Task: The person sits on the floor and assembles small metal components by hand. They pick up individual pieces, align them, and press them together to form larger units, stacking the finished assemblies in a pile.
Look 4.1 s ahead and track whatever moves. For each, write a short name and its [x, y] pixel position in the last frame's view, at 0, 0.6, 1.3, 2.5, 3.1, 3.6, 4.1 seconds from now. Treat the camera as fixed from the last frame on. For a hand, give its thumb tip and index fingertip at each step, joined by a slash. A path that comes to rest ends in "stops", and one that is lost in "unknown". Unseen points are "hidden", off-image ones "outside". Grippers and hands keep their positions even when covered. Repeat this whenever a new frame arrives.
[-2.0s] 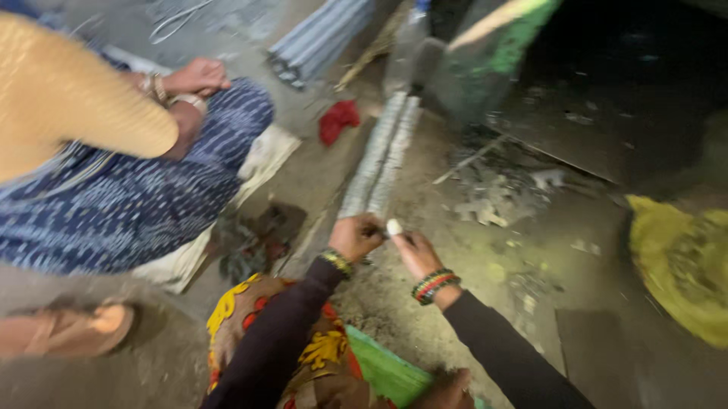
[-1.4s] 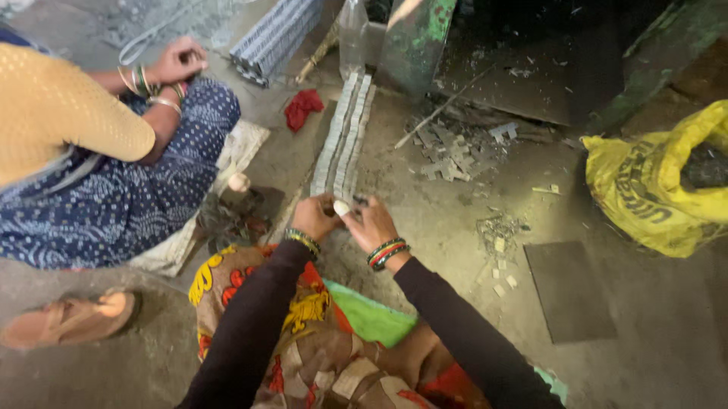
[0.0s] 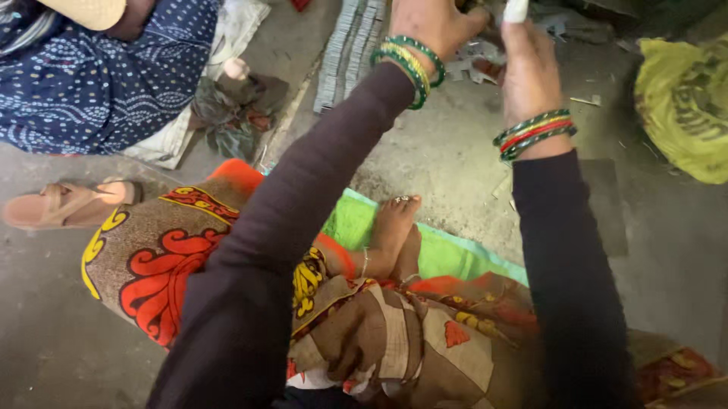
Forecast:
right hand: [526, 17]/[512, 10] [476, 32]/[433, 39] [459, 39]/[425, 34] [481, 25]/[439, 32] [478, 30]/[448, 46] [535, 9]/outside [526, 8]/outside

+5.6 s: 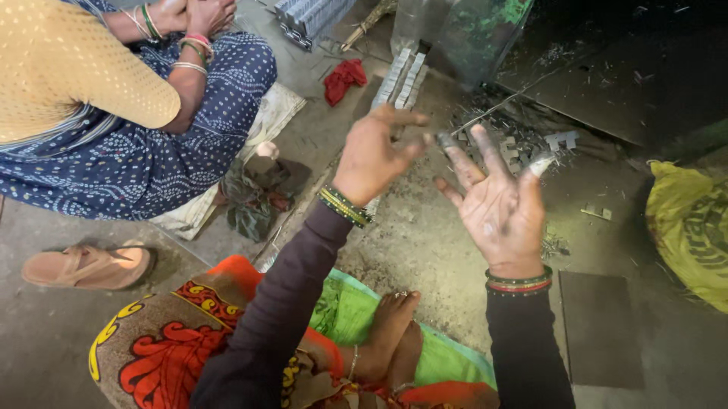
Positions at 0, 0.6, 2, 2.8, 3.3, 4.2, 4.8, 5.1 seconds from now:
T-shaped grey metal plate: hidden hidden hidden hidden [477, 169] [477, 169] [478, 152] [435, 167]
left hand: [422, 141]/[421, 117] [441, 163]/[433, 133] [440, 165]/[428, 137] [426, 160]/[419, 149] [382, 127]/[369, 114] [432, 200]/[441, 194] [426, 209]/[429, 196] [435, 194]/[433, 179]
right hand: [539, 166]/[473, 127] [474, 166]/[467, 127] [477, 180]/[460, 135] [471, 180]/[449, 137] [421, 192]/[392, 183] [479, 200]/[480, 189] [474, 179]/[476, 169] [456, 173]/[453, 162]

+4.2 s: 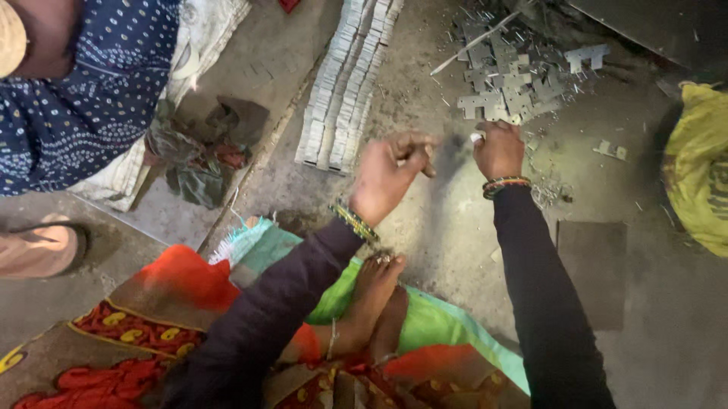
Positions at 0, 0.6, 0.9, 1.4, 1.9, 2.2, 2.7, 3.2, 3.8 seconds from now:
T-shaped grey metal plate: [478, 105] [483, 81] [429, 121] [428, 117] [499, 161] [487, 153] [457, 130] [446, 133] hidden
left hand: [422, 154]/[433, 144] [414, 164]/[419, 146] [426, 147]/[424, 123] [425, 100]/[438, 75] [466, 127]/[486, 87] [459, 126]/[477, 85] [432, 132]/[438, 106] [425, 142]/[430, 118] [367, 83]/[359, 86]
right hand: [476, 138]/[478, 124] [472, 112]/[475, 98] [453, 116]/[450, 99] [554, 120]/[492, 73] [581, 152]/[536, 67] [577, 155]/[515, 72] [515, 149]/[491, 82] [468, 159]/[471, 94] [427, 239]/[443, 124]

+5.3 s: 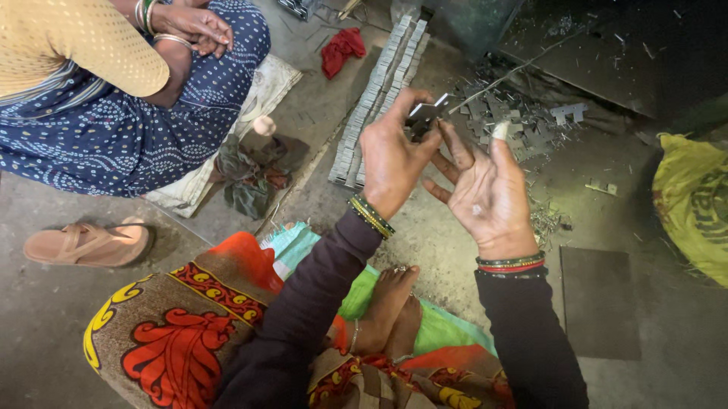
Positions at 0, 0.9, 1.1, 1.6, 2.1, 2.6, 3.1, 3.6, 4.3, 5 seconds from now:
T-shaped grey metal plate: [425, 114] [455, 137] [463, 140] [446, 134] [441, 123] [460, 142] [456, 146] [465, 144] [502, 175] [505, 175]
left hand: [434, 129]/[424, 101] [464, 161]/[465, 121] [472, 164]/[472, 124] [453, 154]/[445, 131] [451, 143]/[447, 131] [464, 154]/[471, 148] [466, 158]/[465, 149] [468, 153]/[472, 147] [493, 189]/[520, 163] [496, 178]/[515, 160]
right hand: [503, 131]/[448, 126] [505, 156]/[514, 127] [493, 168]/[508, 122] [477, 168]/[491, 115] [458, 154]/[472, 129] [564, 170]/[564, 153] [486, 169]/[486, 153] [560, 161]/[559, 139] [553, 170]/[457, 115] [549, 159]/[451, 116]

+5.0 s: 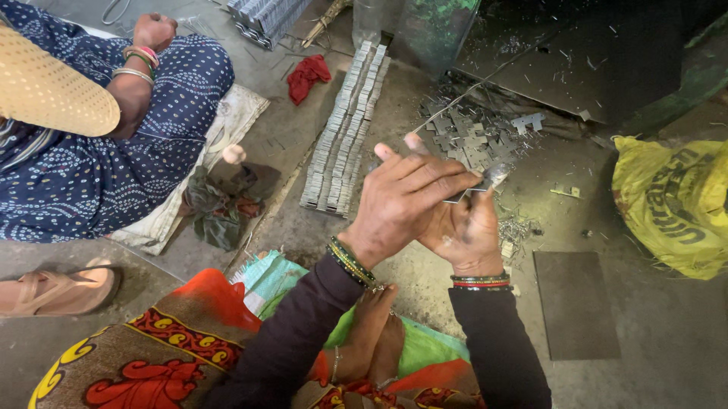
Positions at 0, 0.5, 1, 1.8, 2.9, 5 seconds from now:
T-shaped grey metal plate: [464, 193] [464, 193] [442, 159] [442, 161] [449, 155] hidden
left hand: [456, 197]/[471, 178] [452, 198]/[467, 175] [432, 171]/[450, 147] [438, 175]/[443, 157] [441, 173]/[449, 145] [473, 158]/[473, 142]
right hand: [502, 176]/[410, 139] [484, 182]/[412, 148] [456, 185]/[471, 112] [524, 175]/[522, 162] [478, 180]/[519, 116] unknown

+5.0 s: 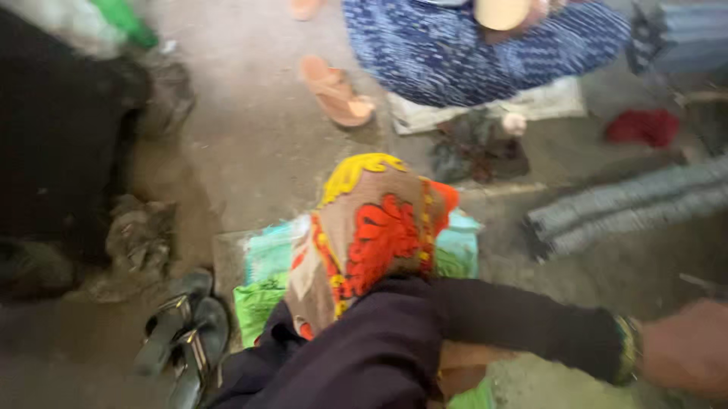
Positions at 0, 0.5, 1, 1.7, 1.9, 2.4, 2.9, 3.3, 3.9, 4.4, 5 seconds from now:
T-shaped grey metal plate: hidden hidden outside outside outside outside outside outside outside outside [723, 352]
left hand: outside outside outside outside outside outside [716, 330]/outside [703, 312]/[719, 300] outside outside [711, 352]/[724, 348]

